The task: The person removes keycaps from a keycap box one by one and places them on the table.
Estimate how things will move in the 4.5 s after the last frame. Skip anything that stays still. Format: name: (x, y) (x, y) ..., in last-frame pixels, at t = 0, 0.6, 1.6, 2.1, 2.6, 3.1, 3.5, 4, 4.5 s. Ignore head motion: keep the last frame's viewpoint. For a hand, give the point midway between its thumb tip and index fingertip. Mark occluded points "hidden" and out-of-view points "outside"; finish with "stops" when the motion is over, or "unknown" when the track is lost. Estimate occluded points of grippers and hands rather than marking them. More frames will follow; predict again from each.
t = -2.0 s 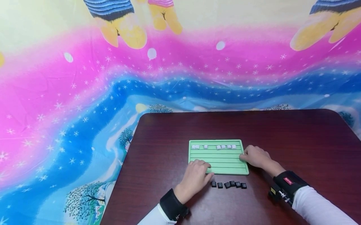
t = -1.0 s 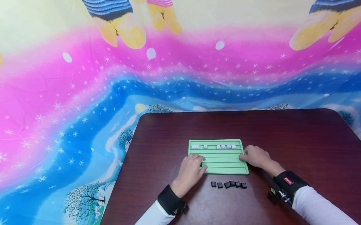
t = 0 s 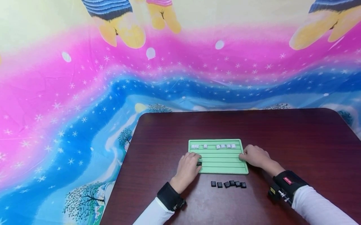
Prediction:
black keycap: (199, 164) (200, 164) (200, 162) (201, 163) (202, 164) (201, 165) (202, 167) (203, 169) (203, 172)
left hand: (203, 163) (203, 165) (203, 163) (204, 164) (205, 165) (205, 167) (205, 168) (206, 170) (207, 174)

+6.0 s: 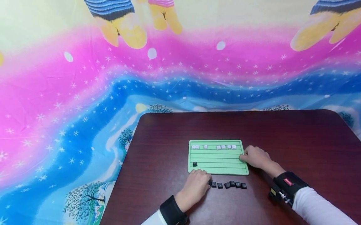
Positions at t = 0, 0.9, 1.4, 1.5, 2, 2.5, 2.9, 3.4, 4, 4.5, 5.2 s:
left hand: (212, 185) (214, 185) (214, 184) (214, 183) (212, 177) (210, 173) (207, 169) (204, 166) (201, 164) (200, 164) (198, 165)

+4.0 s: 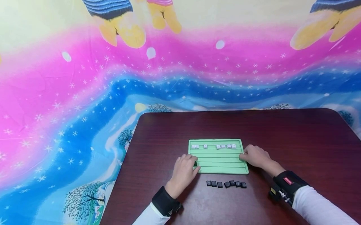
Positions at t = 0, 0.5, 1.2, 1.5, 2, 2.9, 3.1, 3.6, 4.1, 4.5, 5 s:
black keycap: (195, 164) (195, 164) (195, 164) (195, 163) (195, 163) (195, 162) (195, 163) (195, 163) (196, 166) (196, 168) (198, 172)
left hand: (201, 163) (200, 163) (198, 165) (198, 164) (197, 164) (198, 163) (198, 163) (198, 164) (199, 167) (199, 169) (201, 175)

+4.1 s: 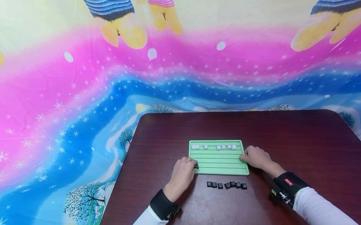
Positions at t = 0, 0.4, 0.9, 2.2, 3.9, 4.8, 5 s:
black keycap: (196, 166) (197, 169) (198, 173) (202, 181) stops
left hand: (199, 167) (200, 170) (201, 176) (204, 183) (207, 184) (208, 172) (208, 170)

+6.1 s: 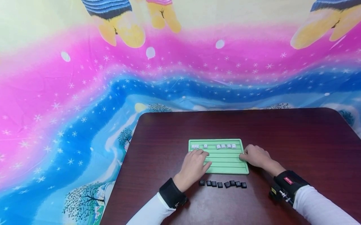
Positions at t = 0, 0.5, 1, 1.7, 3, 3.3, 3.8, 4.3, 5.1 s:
left hand: (212, 159) (221, 153) (226, 152) (231, 150) (237, 147) (236, 146) (236, 145) (237, 144) (238, 149)

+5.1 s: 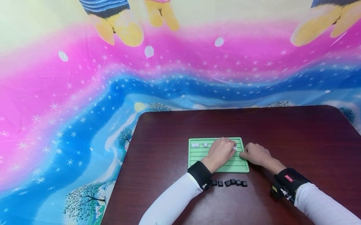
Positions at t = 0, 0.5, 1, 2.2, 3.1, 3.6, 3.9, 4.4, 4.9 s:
white keycap: (235, 148) (234, 153) (238, 160) (247, 183) (248, 192) (247, 195) stops
left hand: (238, 148) (237, 153) (241, 159) (249, 182) (249, 192) (247, 194) (247, 194) (248, 193) (246, 184)

